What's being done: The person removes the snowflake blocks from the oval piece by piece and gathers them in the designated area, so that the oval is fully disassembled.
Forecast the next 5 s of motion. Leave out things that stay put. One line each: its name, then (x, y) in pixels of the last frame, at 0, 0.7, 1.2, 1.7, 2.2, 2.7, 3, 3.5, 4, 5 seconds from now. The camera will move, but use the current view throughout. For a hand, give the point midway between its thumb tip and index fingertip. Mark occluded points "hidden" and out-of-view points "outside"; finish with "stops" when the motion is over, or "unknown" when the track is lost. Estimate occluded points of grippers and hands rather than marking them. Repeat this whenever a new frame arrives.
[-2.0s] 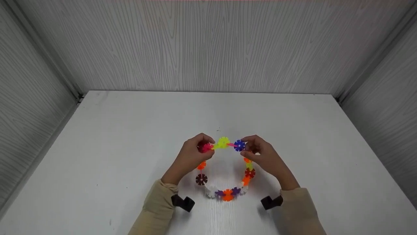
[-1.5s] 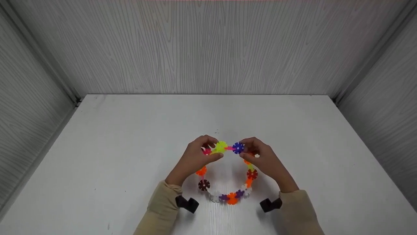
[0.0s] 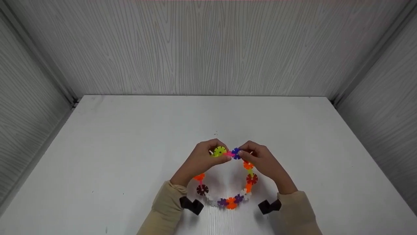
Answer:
pink snowflake block: (228, 154) (229, 155) (229, 155) (229, 155) (216, 146) (220, 148) (221, 148) (225, 149) (228, 152) (230, 154)
neon yellow snowflake block: (220, 152) (220, 152) (219, 153) (220, 153) (206, 147) (210, 148) (211, 147) (215, 149) (217, 150) (220, 152)
left hand: (227, 152) (230, 153) (229, 153) (230, 153) (217, 145) (219, 146) (220, 146) (223, 148) (225, 150) (228, 152)
right hand: (235, 150) (235, 151) (235, 151) (236, 151) (248, 143) (244, 144) (243, 144) (240, 145) (236, 147) (229, 151)

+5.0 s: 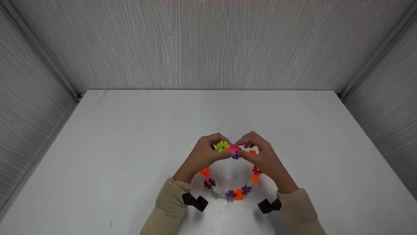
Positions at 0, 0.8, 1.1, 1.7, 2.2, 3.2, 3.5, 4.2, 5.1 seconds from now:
multicolored snowflake block ring: (231, 171) (231, 165) (230, 164) (230, 166) (228, 167) (229, 167) (230, 167) (208, 152) (204, 152)
pink snowflake block: (233, 149) (237, 144) (239, 142) (240, 144) (237, 145) (239, 145) (240, 145) (267, 133) (274, 129)
neon yellow snowflake block: (223, 147) (227, 142) (229, 140) (229, 141) (227, 141) (228, 141) (230, 141) (198, 129) (194, 128)
left hand: (231, 147) (227, 144) (227, 143) (227, 141) (226, 141) (228, 141) (228, 140) (200, 128) (194, 127)
right hand: (232, 146) (236, 143) (238, 141) (235, 143) (234, 144) (238, 144) (237, 143) (262, 132) (270, 128)

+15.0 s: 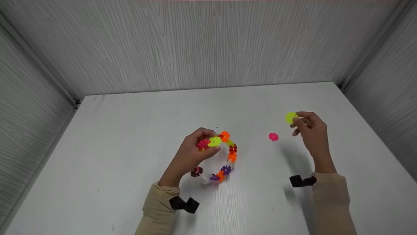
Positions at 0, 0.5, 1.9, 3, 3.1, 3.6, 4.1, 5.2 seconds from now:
multicolored snowflake block ring: (214, 157) (215, 159) (215, 160) (215, 160) (215, 160) (215, 160) (216, 160) (219, 165)
neon yellow snowflake block: (292, 118) (294, 121) (290, 139) stops
left hand: (216, 140) (217, 141) (218, 142) (218, 142) (218, 142) (218, 142) (220, 143) (224, 146)
right hand: (291, 113) (292, 116) (289, 133) (289, 127) (289, 124) (284, 117) (273, 119) (230, 147)

